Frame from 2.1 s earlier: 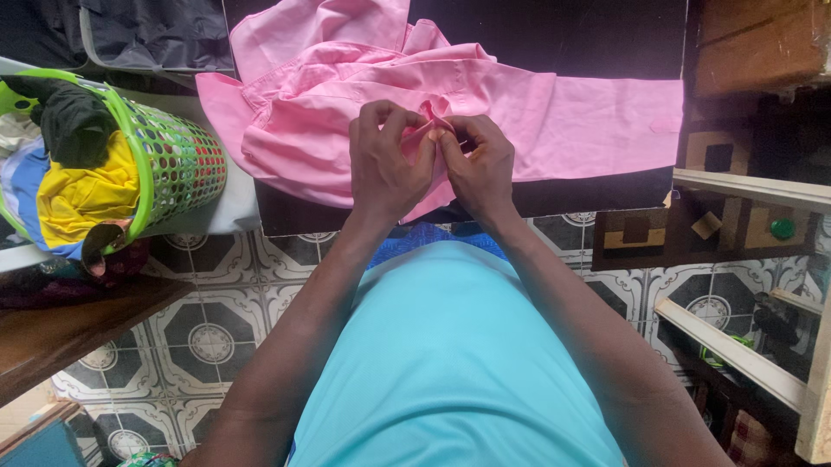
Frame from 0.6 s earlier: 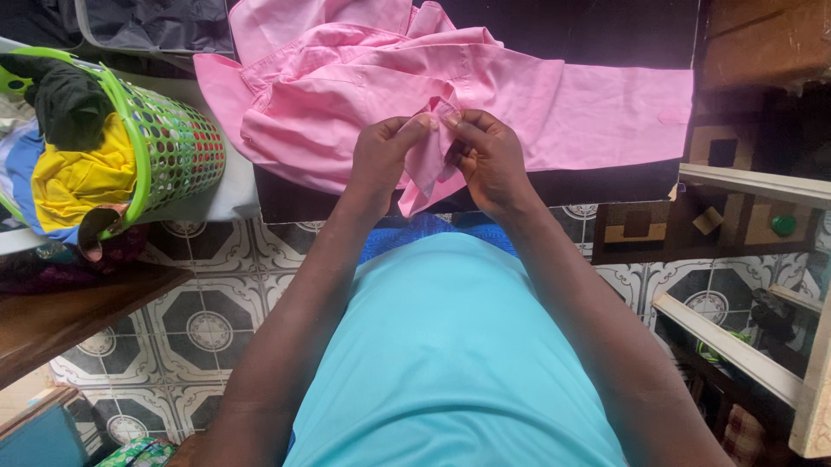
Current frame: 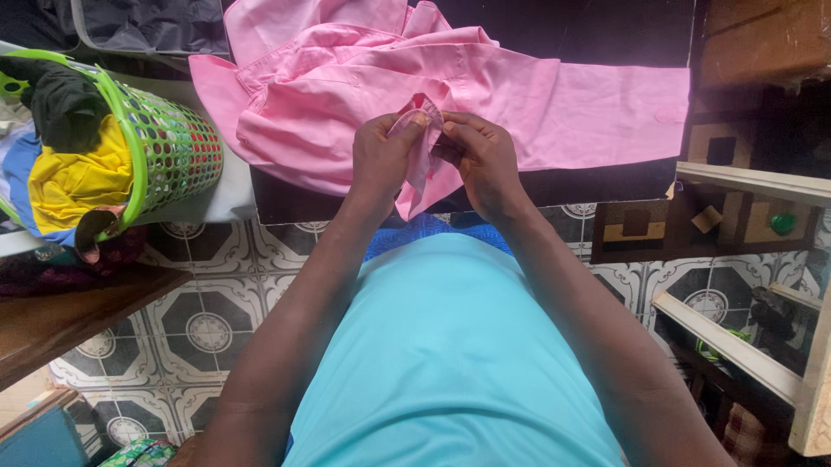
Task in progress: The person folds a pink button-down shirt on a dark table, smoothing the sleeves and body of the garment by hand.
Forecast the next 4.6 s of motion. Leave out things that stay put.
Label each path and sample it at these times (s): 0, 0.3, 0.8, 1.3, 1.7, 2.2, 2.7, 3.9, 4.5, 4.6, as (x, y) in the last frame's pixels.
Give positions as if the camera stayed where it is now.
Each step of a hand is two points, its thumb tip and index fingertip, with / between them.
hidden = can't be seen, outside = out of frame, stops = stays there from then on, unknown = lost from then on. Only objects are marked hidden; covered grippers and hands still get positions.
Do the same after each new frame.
left hand: (421, 116)/(428, 126) (419, 118)/(431, 132) (421, 131)/(436, 136) (424, 117)/(436, 131) (421, 117)/(435, 127) (426, 120)/(439, 125) (426, 115)/(438, 131) (427, 124)/(424, 124) (421, 131)/(412, 137) (422, 136)/(410, 143)
right hand: (452, 123)/(436, 116) (447, 120)/(431, 118) (434, 137)/(434, 128) (439, 135)/(444, 123) (441, 133)/(440, 119) (441, 135)/(439, 120) (441, 134)/(441, 122) (445, 132)/(441, 127) (449, 117)/(447, 121) (448, 119)/(447, 121)

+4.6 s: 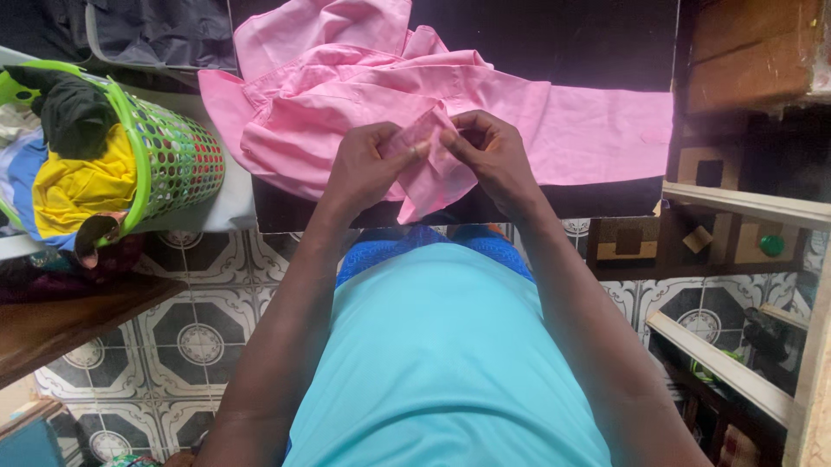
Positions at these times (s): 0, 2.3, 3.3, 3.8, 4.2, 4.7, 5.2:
pink button-down shirt: (401, 105) (396, 112) (420, 127) (415, 125) (407, 134) (398, 129) (387, 126)
left hand: (421, 148)/(410, 155) (342, 152)/(355, 141) (394, 192)/(402, 166) (370, 182)/(370, 158) (381, 194)/(374, 168) (337, 212)/(298, 179) (318, 178)/(301, 144)
right hand: (446, 132)/(445, 134) outside (577, 187)/(578, 168) (571, 218)/(563, 180) (586, 164)/(611, 151) (570, 160)/(601, 150) (564, 161)/(570, 115)

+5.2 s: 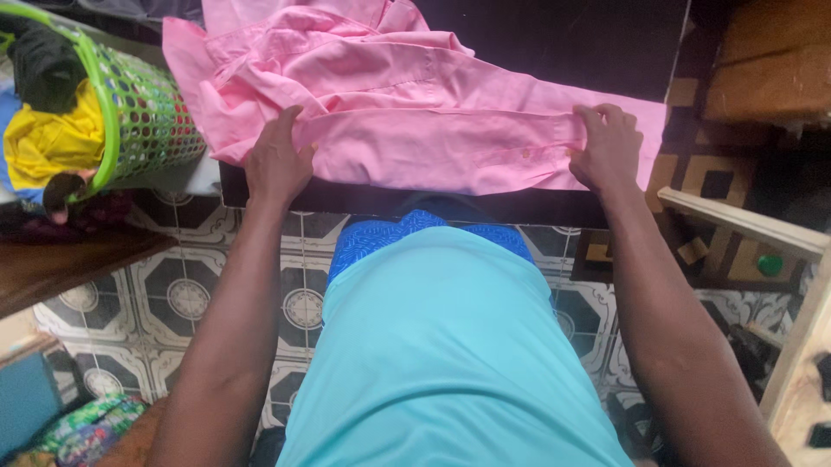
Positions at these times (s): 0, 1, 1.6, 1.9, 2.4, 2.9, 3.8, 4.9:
pink button-down shirt: (387, 100) (387, 109) (403, 100) (396, 95) (398, 88) (397, 94) (411, 94) (380, 91)
left hand: (311, 148)/(296, 110) (340, 183)/(334, 170) (355, 165)/(359, 89) (351, 171)/(344, 89) (329, 152)/(286, 96) (329, 108)/(291, 52) (365, 175)/(346, 111) (341, 123)/(347, 112)
right hand: (570, 155)/(581, 107) (608, 192)/(615, 174) (607, 151)/(633, 144) (648, 165)/(657, 159) (549, 176)/(583, 141) (550, 178)/(584, 145) (619, 188)/(629, 186) (432, 176)/(435, 160)

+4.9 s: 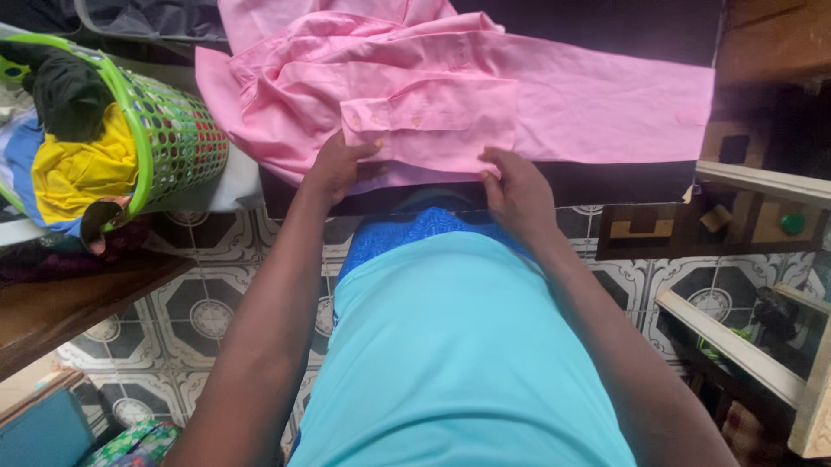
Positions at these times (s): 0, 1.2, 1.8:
left hand: (378, 135)/(379, 121) (338, 109)/(345, 110) (334, 109)/(344, 106)
right hand: (479, 178)/(479, 161) (513, 210)/(491, 171) (537, 151)/(534, 147)

